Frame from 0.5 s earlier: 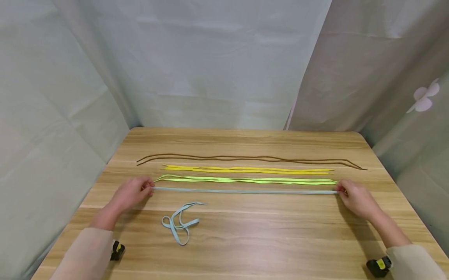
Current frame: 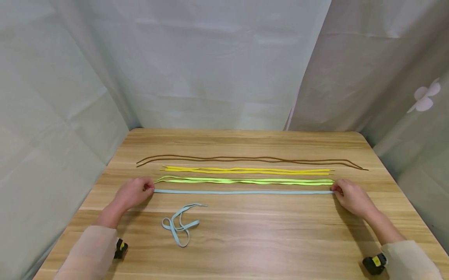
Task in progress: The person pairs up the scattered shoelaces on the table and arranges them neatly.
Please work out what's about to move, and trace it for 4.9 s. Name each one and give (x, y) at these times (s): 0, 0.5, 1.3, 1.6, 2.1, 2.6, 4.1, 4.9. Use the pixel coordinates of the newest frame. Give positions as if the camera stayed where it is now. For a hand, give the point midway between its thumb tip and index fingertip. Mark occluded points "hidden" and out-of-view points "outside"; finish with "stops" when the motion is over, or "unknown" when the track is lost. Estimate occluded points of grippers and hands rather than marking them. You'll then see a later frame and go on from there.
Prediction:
left hand: (144, 190) (145, 191) (150, 191) (152, 192) (167, 207) (170, 217) (144, 203) (138, 201)
right hand: (328, 192) (327, 193) (312, 188) (295, 189) (269, 191) (241, 195) (190, 205) (204, 199)

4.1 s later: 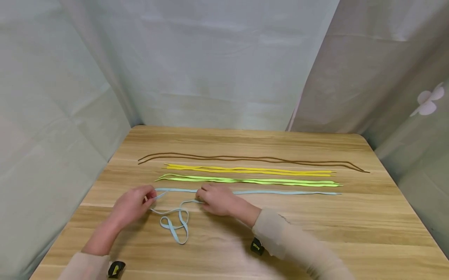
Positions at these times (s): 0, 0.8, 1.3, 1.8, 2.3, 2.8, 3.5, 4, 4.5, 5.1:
light blue flat shoelace: (177, 221) (175, 221) (184, 208) (189, 203) (212, 202) (225, 200) (242, 195) (246, 196) stops
left hand: (146, 200) (139, 199) (135, 196) (131, 195) (131, 196) (136, 196) (146, 193) stops
right hand: (192, 203) (206, 198) (231, 194) (260, 188) (287, 191) (308, 194) (329, 196) stops

